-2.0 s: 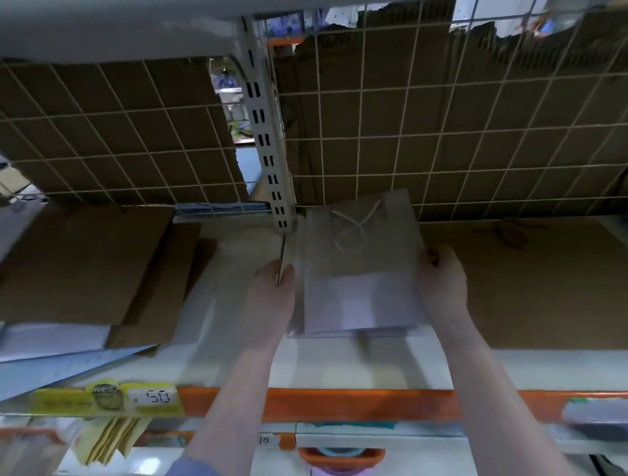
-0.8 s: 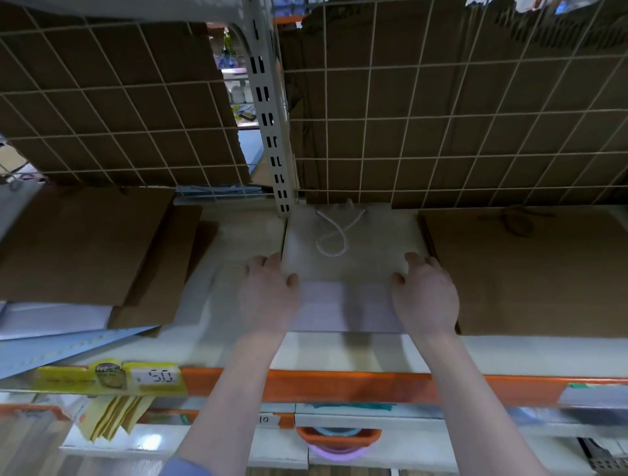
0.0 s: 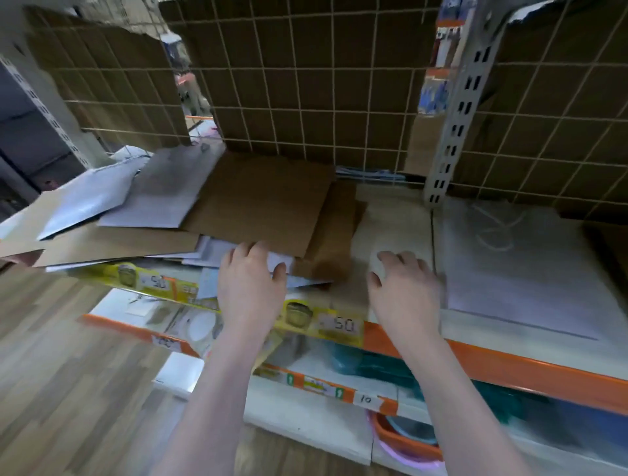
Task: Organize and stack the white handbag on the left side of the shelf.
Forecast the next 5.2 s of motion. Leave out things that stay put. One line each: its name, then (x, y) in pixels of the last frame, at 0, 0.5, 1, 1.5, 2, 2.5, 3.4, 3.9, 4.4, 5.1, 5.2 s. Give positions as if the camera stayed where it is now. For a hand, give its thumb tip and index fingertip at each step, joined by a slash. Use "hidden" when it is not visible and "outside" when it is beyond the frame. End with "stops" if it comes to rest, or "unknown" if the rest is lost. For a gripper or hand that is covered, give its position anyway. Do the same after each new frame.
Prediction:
translucent white handbag: (93, 194) (93, 194) (93, 194) (96, 195) (112, 192) (131, 200) (120, 221) (182, 261) (187, 248) (125, 223) (123, 224)
translucent white handbag: (167, 186) (167, 186) (167, 186) (188, 193) (198, 198) (195, 200) (209, 232) (288, 264) (283, 242) (222, 178) (226, 172)
left hand: (277, 264)/(264, 248) (140, 240)/(134, 231) (127, 206)/(114, 197) (121, 200)/(119, 194) (100, 196)/(124, 196) (114, 207)/(81, 190) (64, 199)/(63, 186) (116, 244)/(115, 229) (119, 236)/(115, 221) (50, 223)/(45, 211) (47, 224)/(40, 212)
right hand: (374, 282)/(382, 270) (239, 245)/(254, 233) (204, 198)/(220, 189) (164, 195)/(201, 175) (168, 205)/(202, 194) (176, 202)/(197, 183) (206, 221)/(225, 223) (315, 256)/(322, 252) (311, 242)/(310, 240) (232, 165)/(241, 163) (235, 162)/(242, 161)

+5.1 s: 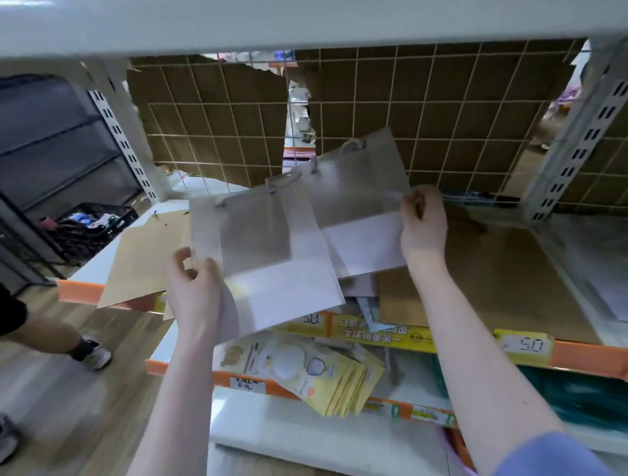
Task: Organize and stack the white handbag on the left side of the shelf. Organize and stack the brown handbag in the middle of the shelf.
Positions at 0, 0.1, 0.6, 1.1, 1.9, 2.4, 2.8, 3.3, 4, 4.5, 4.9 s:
translucent white handbag: (263, 257) (264, 258) (333, 260) (497, 280) (549, 258) (600, 262) outside outside (625, 268) (624, 273) outside
translucent white handbag: (353, 206) (360, 201) (456, 227) outside outside outside hidden hidden hidden hidden hidden
left hand: (206, 263)/(200, 250) (207, 263)/(199, 251) (283, 257)/(268, 237) (468, 273)/(455, 251) (530, 240)/(512, 221) (573, 241)/(552, 221) (620, 241)/(601, 222) (613, 266)/(584, 250) (610, 257)/(599, 252) (605, 268)/(585, 253) (611, 263)/(594, 247)
right hand: (409, 194)/(406, 190) (415, 190)/(413, 189) (521, 228)/(522, 225) outside outside outside outside outside outside outside outside

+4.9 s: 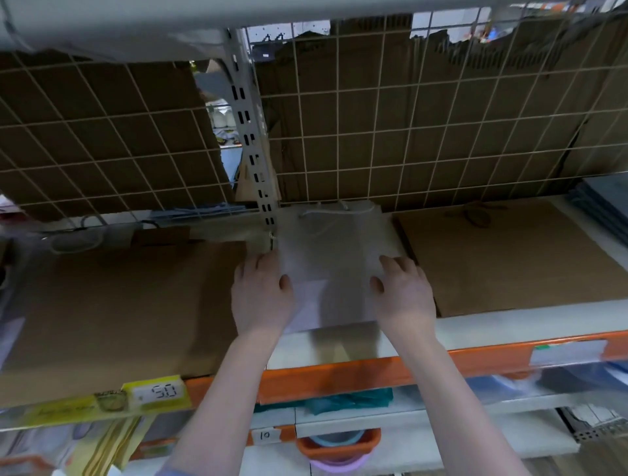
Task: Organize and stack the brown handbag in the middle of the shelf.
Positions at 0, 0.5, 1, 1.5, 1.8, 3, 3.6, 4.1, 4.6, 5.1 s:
brown paper handbag: outside outside outside (9, 316) (31, 315) (77, 305) (91, 290) (87, 284) (61, 290) (127, 288)
brown paper handbag: (123, 316) (123, 316) (123, 316) (283, 276) (277, 276) (262, 278) (257, 284) (247, 283) (250, 280) (288, 244)
left hand: (277, 273)/(274, 256) (135, 327)/(120, 302) outside outside outside outside outside outside outside outside
right hand: (375, 271)/(382, 250) (258, 308)/(262, 293) (58, 324)/(89, 296) (32, 319)/(57, 291) (69, 304)/(87, 278) (145, 301)/(211, 272) (170, 301)/(233, 279) (174, 311)/(227, 284) (195, 289)/(219, 279) (195, 287)/(215, 279)

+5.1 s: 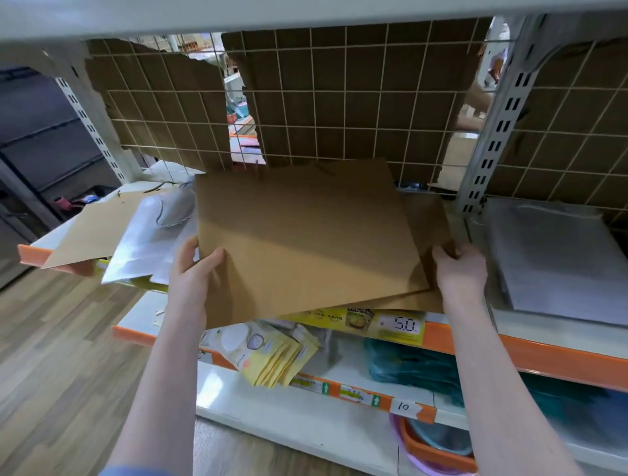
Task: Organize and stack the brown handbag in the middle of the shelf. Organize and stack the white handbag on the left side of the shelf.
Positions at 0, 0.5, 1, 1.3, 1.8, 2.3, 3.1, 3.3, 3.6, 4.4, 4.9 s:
brown paper handbag: (306, 240) (312, 256) (360, 290) (433, 303) outside outside outside outside outside outside outside
brown paper handbag: (427, 240) (436, 255) (523, 333) outside outside outside hidden hidden hidden hidden hidden
left hand: (223, 250)/(217, 235) (206, 261)/(203, 247) (251, 288)/(242, 271) (352, 302)/(336, 279) outside/(623, 325) outside outside outside outside outside (553, 330)/(508, 296)
right hand: (441, 245)/(447, 244) (448, 258)/(468, 246) (544, 350)/(574, 334) outside outside outside outside outside outside outside outside

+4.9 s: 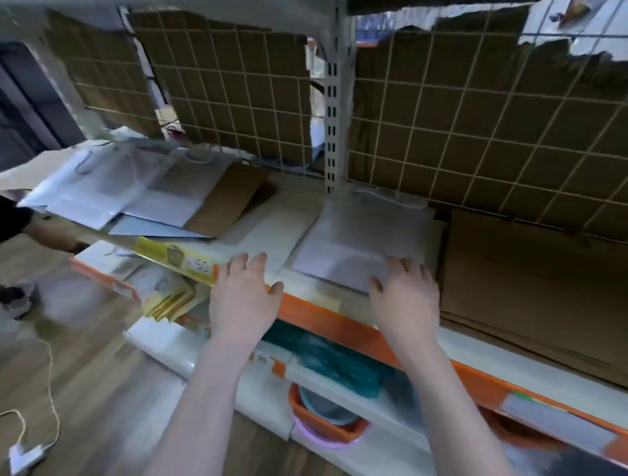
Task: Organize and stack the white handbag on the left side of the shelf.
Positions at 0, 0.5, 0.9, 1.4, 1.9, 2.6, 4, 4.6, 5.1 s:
translucent white handbag with long rope handle: (116, 191) (116, 191) (116, 191) (134, 202) (160, 206) (171, 188) (210, 199) (293, 225) (311, 232)
translucent white handbag: (182, 188) (182, 188) (182, 188) (186, 189) (196, 193) (205, 184) (260, 183) (384, 224) (391, 247)
left hand: (277, 278)/(259, 248) (133, 229)/(132, 214) (114, 185)/(111, 175) (130, 186)/(120, 180) (130, 188)/(115, 161) (128, 162)/(130, 165) (155, 163)/(155, 161) (254, 187)/(250, 185) (277, 193)/(276, 189)
right hand: (376, 277)/(386, 264) (227, 232)/(243, 225) (190, 187)/(206, 180) (180, 192)/(214, 182) (185, 200)/(219, 197) (202, 182)/(221, 173) (283, 190)/(294, 180) (431, 218)/(429, 216) (418, 254)/(423, 249)

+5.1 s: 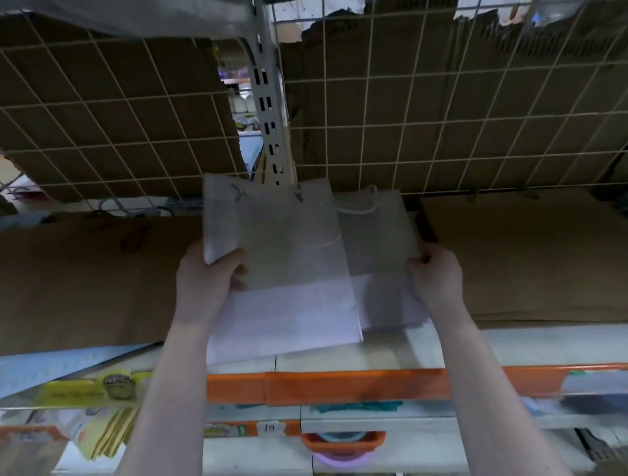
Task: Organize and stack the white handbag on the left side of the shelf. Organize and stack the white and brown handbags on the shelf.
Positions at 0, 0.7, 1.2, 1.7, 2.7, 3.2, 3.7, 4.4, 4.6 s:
translucent white handbag with long rope handle: (280, 270) (307, 265) (346, 258) (346, 265) (402, 243) stops
translucent white handbag: (381, 260) (396, 260) hidden hidden hidden hidden hidden hidden hidden
left hand: (240, 249)/(235, 244) (272, 244)/(269, 238) (318, 236)/(303, 229) (320, 257)/(309, 237) (54, 323)/(51, 301) outside outside outside outside
right hand: (417, 260)/(415, 252) (425, 252)/(418, 246) (425, 254)/(422, 250) (416, 264)/(416, 277) (177, 308)/(191, 295) outside/(34, 309) (29, 322)/(64, 298) (46, 317)/(73, 292) (48, 316)/(73, 290)

